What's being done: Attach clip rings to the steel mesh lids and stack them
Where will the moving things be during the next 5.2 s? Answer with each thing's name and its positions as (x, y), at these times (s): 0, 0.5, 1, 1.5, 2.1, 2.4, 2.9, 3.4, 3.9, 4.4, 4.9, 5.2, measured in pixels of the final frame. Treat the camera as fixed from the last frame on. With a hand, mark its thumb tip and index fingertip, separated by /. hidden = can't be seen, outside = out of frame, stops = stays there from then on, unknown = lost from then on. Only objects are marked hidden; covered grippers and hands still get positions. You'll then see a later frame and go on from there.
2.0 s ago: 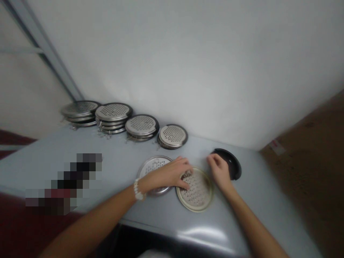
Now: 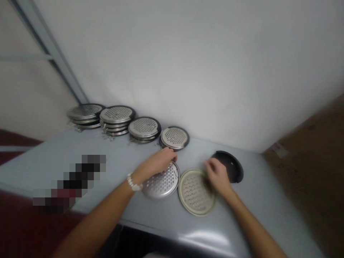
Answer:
silver perforated steel lid: (161, 179) (167, 168) (193, 151) (202, 161) (203, 152) (202, 160) (206, 159) (206, 187) (199, 192) stops
left hand: (171, 160)/(175, 163) (170, 147)/(173, 149) (184, 157)/(182, 140) (186, 165)/(188, 149) (184, 153)/(186, 146) (182, 156)/(188, 154) (184, 158)/(190, 157) (199, 204)/(206, 185) (193, 221)/(209, 184) (198, 222)/(210, 185) (199, 225)/(210, 185) (200, 223)/(210, 184)
right hand: (206, 163)/(205, 167) (205, 164)/(203, 166) (208, 159)/(207, 156) (217, 157)/(217, 153) (216, 155)/(214, 154) (215, 161)/(211, 157) (217, 162)/(215, 154) (205, 167)/(203, 163) (202, 169)/(196, 168) (203, 167)/(197, 169) (201, 167)/(198, 172) (226, 156)/(225, 154)

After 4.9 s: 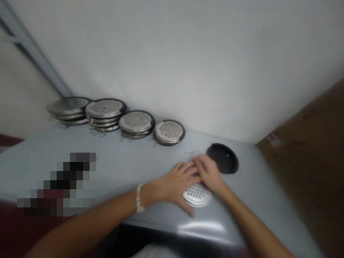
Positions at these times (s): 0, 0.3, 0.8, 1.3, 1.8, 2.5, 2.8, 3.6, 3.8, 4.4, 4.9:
silver perforated steel lid: (197, 188) (197, 186) (195, 179) (195, 178) (198, 174) (201, 165) hidden hidden hidden hidden hidden
black round plastic holder: (223, 158) (218, 158) (220, 160) (222, 162) (209, 170) (206, 166) (205, 161) (211, 162) (207, 160) (197, 168) (193, 168)
small metal clip ring: (189, 152) (189, 152) (189, 152) (189, 152) hidden hidden hidden hidden (178, 158) (173, 156) (184, 155)
left hand: (195, 217)/(205, 178) (196, 216)/(206, 177) (198, 208)/(202, 170) (198, 208)/(202, 169) (200, 202)/(202, 167) (199, 183)/(201, 156) (195, 159)/(200, 154) (182, 161)/(186, 160) (176, 157)/(179, 159) (170, 155)/(177, 153) (185, 154)/(186, 152)
right hand: (196, 161)/(193, 166) (221, 149)/(220, 147) (229, 152)/(227, 150) (232, 150)/(231, 148) (204, 154)/(209, 160) (216, 147)/(208, 149) (223, 145)/(213, 147) (216, 150)/(217, 147) (214, 151)/(216, 147) (205, 153)/(203, 148) (191, 186)/(191, 155)

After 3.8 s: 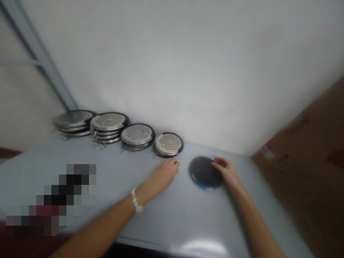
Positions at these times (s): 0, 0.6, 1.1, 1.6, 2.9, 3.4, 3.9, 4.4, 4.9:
black round plastic holder: (206, 173) (196, 181) (193, 181) (192, 175) stops
small metal clip ring: (177, 171) (173, 168) (183, 167) (190, 167) (190, 163) (193, 168) stops
left hand: (175, 170)/(178, 171) (169, 167)/(176, 165) (185, 166)/(186, 164) (189, 168)/(187, 167) (186, 166)/(186, 169) (193, 167)/(190, 171) (195, 173)/(192, 175) (192, 175)/(193, 178) (191, 177)/(193, 178)
right hand: (213, 163)/(214, 159) (204, 165)/(202, 160) (191, 200)/(190, 167) (191, 182)/(192, 169) (193, 163)/(189, 167) (194, 169)/(191, 172) (192, 170)/(189, 174) (194, 173)/(189, 173) (195, 174)/(189, 173)

